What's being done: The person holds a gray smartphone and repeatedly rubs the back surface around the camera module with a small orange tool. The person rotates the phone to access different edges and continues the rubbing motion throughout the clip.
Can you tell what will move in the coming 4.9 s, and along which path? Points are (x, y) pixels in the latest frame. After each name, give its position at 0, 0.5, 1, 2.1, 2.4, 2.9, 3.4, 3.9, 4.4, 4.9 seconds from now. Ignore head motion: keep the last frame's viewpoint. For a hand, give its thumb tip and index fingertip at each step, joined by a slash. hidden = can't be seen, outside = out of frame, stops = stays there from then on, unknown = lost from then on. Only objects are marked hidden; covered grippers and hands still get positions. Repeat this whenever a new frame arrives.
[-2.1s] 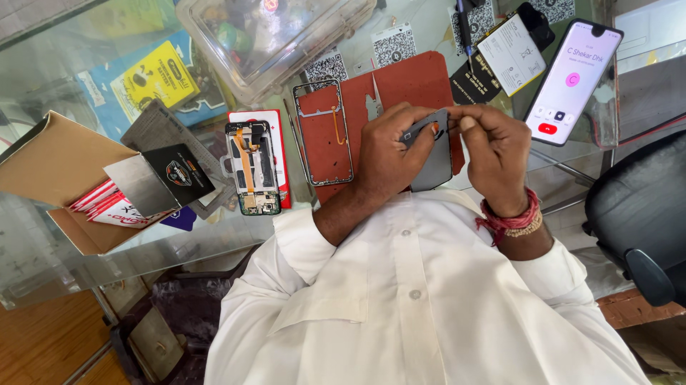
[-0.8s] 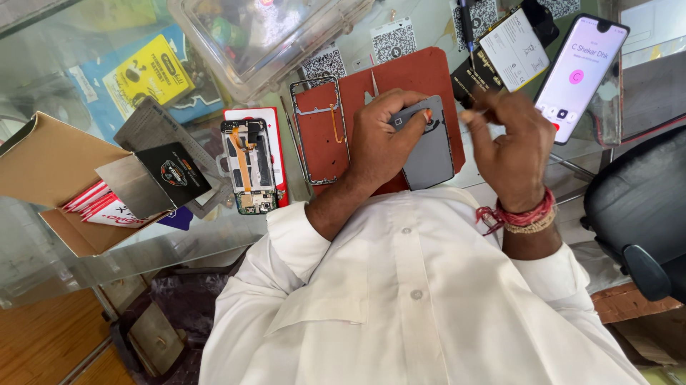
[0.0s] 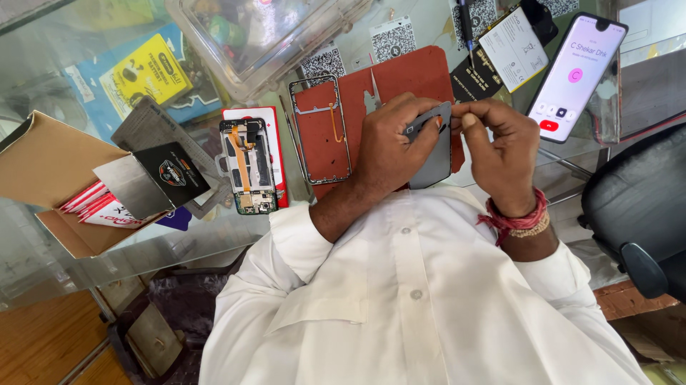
gray smartphone back cover: (431, 147) (430, 147) (430, 147) (432, 146) (430, 145) (426, 142) (428, 137) stops
right hand: (470, 122)/(459, 116) (460, 112)/(455, 112) (455, 118)/(455, 117) (452, 116)/(453, 115) (458, 115)/(455, 119) (465, 114)/(454, 107) (458, 111)/(464, 117) (460, 115)/(459, 103) (453, 112)/(454, 110) (453, 111)/(452, 113)

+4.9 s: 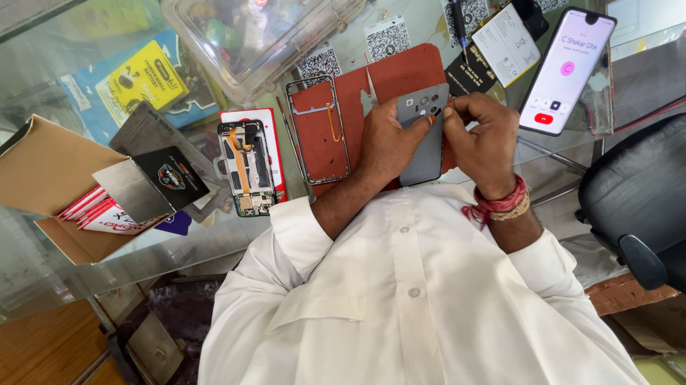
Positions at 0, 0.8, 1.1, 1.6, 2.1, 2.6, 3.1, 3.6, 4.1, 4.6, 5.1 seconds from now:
right hand: (449, 110)/(448, 111) (452, 111)/(451, 104) (446, 108)/(450, 109) (468, 105)/(464, 123) (448, 112)/(443, 111) (448, 113)/(443, 116) (445, 109)/(438, 113) (439, 114)/(435, 111) (443, 120)/(439, 121) stops

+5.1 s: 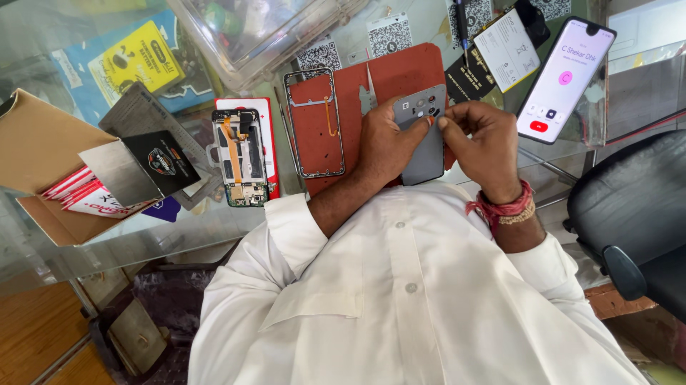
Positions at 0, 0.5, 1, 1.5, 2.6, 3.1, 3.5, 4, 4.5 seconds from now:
left hand: (427, 119)/(427, 106) (426, 115)/(424, 107) (426, 116)/(424, 109) (424, 114)/(421, 106) (429, 118)/(426, 107) (420, 116)/(414, 101) (422, 125)/(419, 105) stops
right hand: (443, 119)/(443, 119) (467, 98)/(479, 126) (443, 121)/(442, 122) (445, 125)/(440, 123) (451, 118)/(446, 119) (440, 124)/(441, 120) stops

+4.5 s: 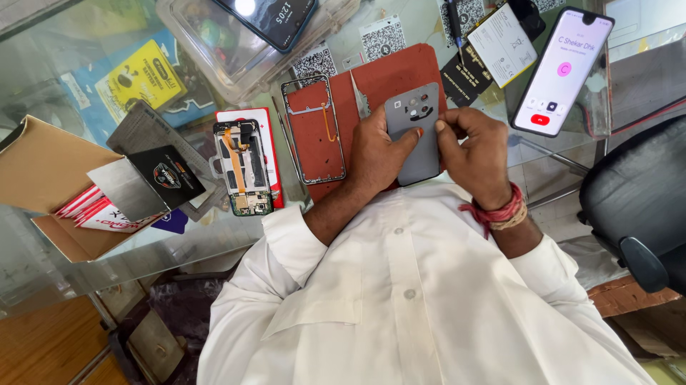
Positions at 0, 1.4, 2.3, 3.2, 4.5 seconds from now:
right hand: (439, 124)/(439, 124) (442, 131)/(442, 128) (440, 127)/(446, 127) (488, 111)/(496, 137) (445, 135)/(447, 130)

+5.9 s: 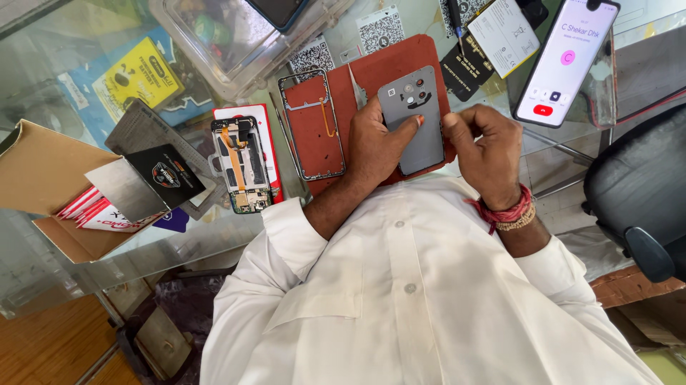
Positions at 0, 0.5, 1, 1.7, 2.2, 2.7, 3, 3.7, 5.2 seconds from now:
left hand: (418, 118)/(414, 101) (430, 134)/(432, 126) (431, 132)/(432, 123) (431, 131)/(432, 122) (427, 129)/(430, 123) (431, 129)/(433, 122) (429, 128)/(431, 119) (429, 132)/(431, 124) (429, 131)/(432, 125)
right hand: (449, 118)/(452, 128) (450, 121)/(450, 121) (451, 119)/(446, 121) (450, 114)/(450, 118) (470, 111)/(461, 134) (447, 119)/(447, 121) (466, 111)/(469, 121) (445, 127)/(447, 128) (447, 126)/(449, 124)

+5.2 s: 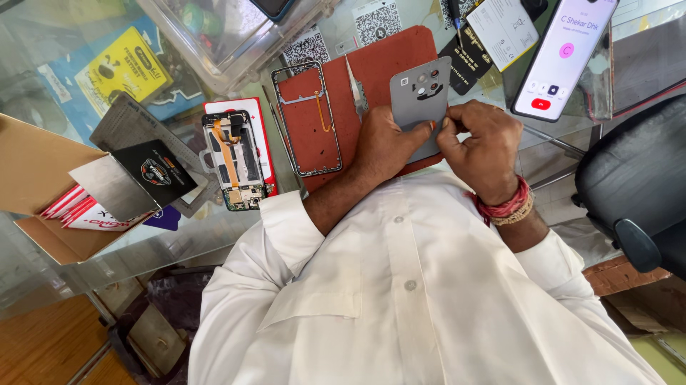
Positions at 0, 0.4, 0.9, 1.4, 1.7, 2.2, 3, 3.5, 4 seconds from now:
right hand: (448, 121)/(450, 119) (474, 109)/(460, 121) (463, 111)/(467, 117) (448, 126)/(447, 127) (454, 120)/(445, 120) (448, 127)/(442, 127) (445, 123)/(438, 125) stops

